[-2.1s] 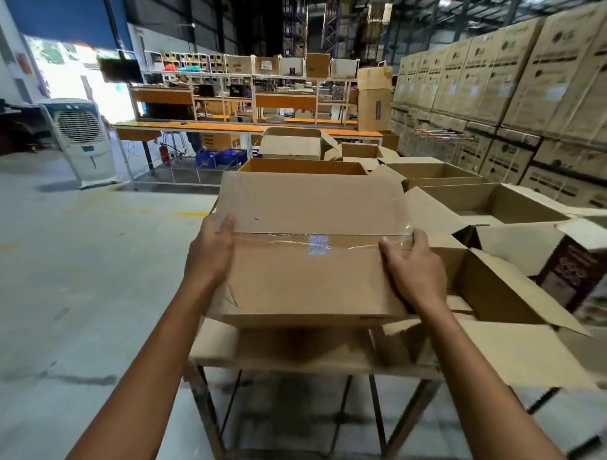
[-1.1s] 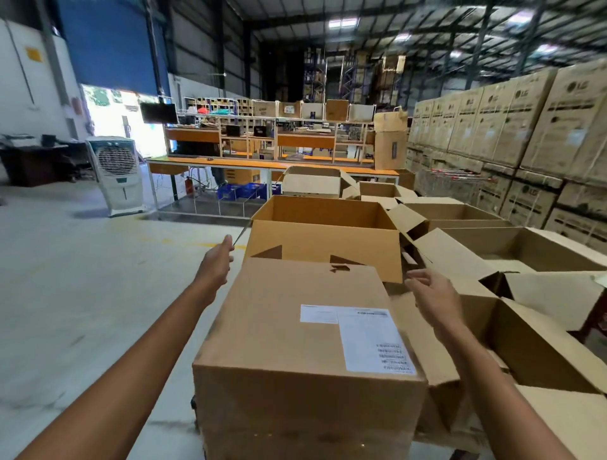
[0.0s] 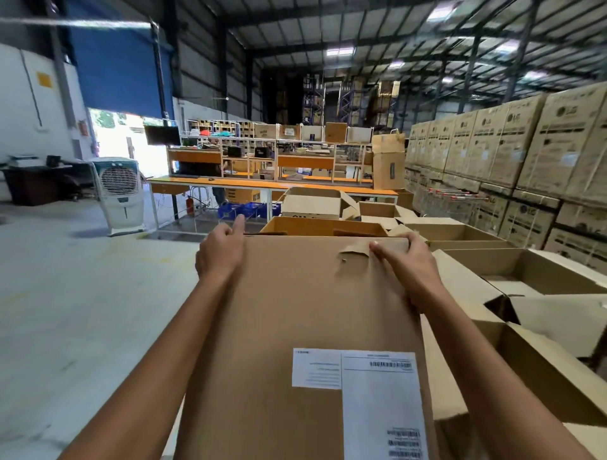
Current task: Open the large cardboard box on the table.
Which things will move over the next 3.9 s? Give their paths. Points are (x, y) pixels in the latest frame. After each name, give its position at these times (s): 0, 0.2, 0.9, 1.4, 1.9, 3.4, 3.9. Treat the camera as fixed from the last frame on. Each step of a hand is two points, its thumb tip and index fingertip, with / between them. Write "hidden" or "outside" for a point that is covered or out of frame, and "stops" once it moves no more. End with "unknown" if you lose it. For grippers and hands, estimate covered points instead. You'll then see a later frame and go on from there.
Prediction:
brown cardboard box with white shipping labels: (308, 356) (312, 335) (311, 343) (310, 333) stops
left hand: (238, 216)/(237, 242) (218, 226)/(223, 245) (340, 295)/(341, 294) (246, 252)/(245, 241) (246, 271)/(244, 269) (286, 337)/(262, 310) (288, 264)/(275, 254)
right hand: (373, 239)/(392, 237) (371, 242)/(397, 232) (342, 275)/(353, 274) (333, 284)/(349, 279) (352, 253)/(351, 254) (372, 348)/(366, 322) (364, 276)/(364, 269)

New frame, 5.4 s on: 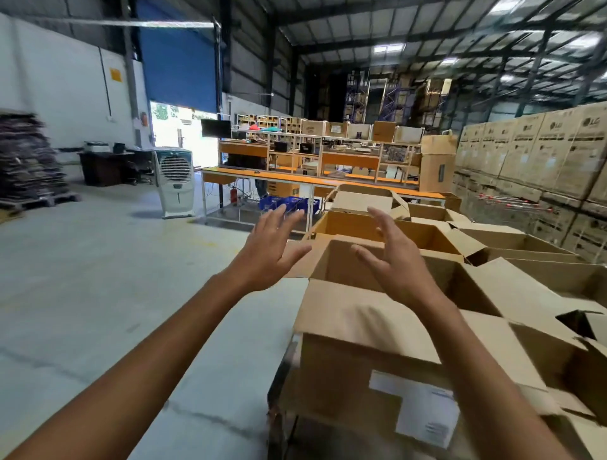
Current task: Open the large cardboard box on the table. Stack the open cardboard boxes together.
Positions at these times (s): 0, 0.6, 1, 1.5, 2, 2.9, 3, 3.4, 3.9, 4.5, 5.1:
yellow-orange open cardboard box: (365, 232) (365, 232) (365, 232) (365, 232) (365, 232) (365, 232) (365, 232) (348, 247) (340, 245) (333, 235) (346, 243)
left hand: (309, 242)/(301, 208) (101, 351)/(94, 326) (112, 343)/(105, 325) (160, 282)/(158, 272) (203, 235)/(207, 228) (316, 206)/(323, 201) (327, 210)/(335, 205) (336, 214)/(343, 214) (319, 219)/(319, 223) (321, 203)/(325, 202) (328, 214)/(337, 218)
right hand: (350, 245)/(368, 202) (162, 358)/(187, 321) (165, 335)/(184, 312) (189, 288)/(203, 279) (215, 238)/(229, 232) (323, 214)/(335, 212) (327, 216)/(338, 218) (330, 225)/(334, 227) (311, 238)/(307, 254) (307, 221)/(307, 224) (318, 228)/(313, 237)

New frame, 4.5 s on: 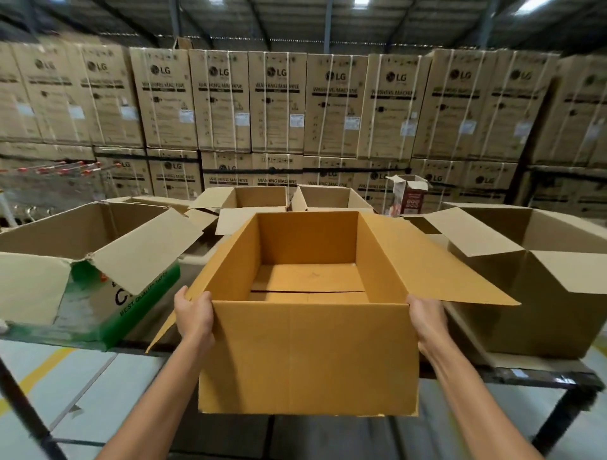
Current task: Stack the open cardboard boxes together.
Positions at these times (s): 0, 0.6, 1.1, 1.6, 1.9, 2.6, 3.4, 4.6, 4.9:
yellow-orange open cardboard box: (309, 304) (315, 294) (317, 288) stops
left hand: (205, 293)/(184, 287) (249, 291)/(230, 288) (297, 321)/(289, 285) (287, 313)/(275, 274) (249, 352)/(234, 302) outside outside outside outside
right hand: (408, 297)/(402, 302) (398, 291)/(409, 307) (335, 322)/(343, 290) (318, 334)/(338, 291) (270, 370)/(299, 316) outside outside outside outside/(10, 212)

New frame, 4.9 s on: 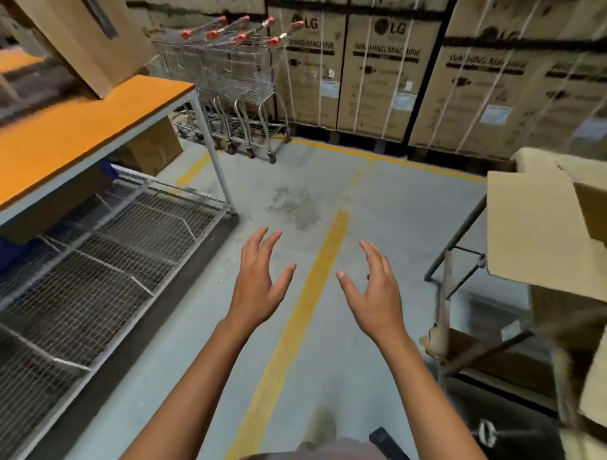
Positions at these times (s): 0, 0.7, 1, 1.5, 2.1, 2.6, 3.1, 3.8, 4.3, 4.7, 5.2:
left hand: (293, 263)/(281, 232) (373, 116)/(371, 105) (412, 90)/(414, 80) (495, 67)/(498, 60) outside outside outside outside outside outside outside
right hand: (342, 271)/(361, 241) (394, 132)/(411, 123) (429, 109)/(447, 101) (513, 83)/(532, 84) outside outside outside outside outside outside outside

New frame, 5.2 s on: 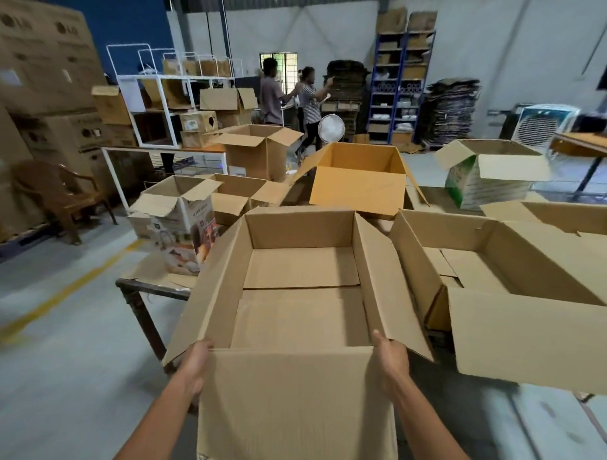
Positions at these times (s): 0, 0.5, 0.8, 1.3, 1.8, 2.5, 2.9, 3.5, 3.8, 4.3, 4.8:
wide plain brown open cardboard box: (299, 322) (288, 318) (284, 288) (400, 258) outside outside outside outside outside outside outside
left hand: (215, 339)/(221, 343) (182, 328)/(192, 320) (177, 295)/(184, 289) (261, 231)/(265, 249) outside outside outside outside outside outside outside
right hand: (374, 332)/(376, 347) (368, 330)/(363, 338) (375, 314)/(365, 328) (591, 327)/(604, 366) unknown

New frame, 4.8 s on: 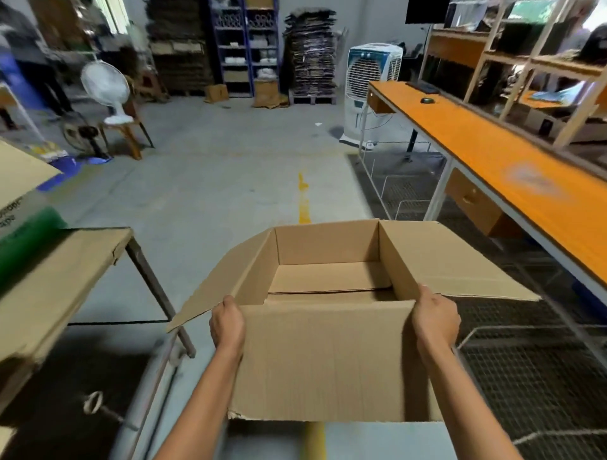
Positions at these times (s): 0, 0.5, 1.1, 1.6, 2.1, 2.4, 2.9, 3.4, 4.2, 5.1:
wide plain brown open cardboard box: (327, 308) (288, 227) (235, 166) (186, 120) (96, 94) (32, 76) outside outside outside outside
left hand: (225, 299)/(237, 306) (220, 228)/(227, 243) (181, 175)/(191, 187) (147, 141)/(162, 146) (56, 111)/(75, 118) outside/(12, 110) outside outside outside outside
right hand: (429, 284)/(419, 301) (344, 196)/(343, 210) (275, 146)/(274, 157) (215, 108)/(226, 113) (133, 89)/(143, 96) (76, 77)/(89, 84) outside outside outside outside

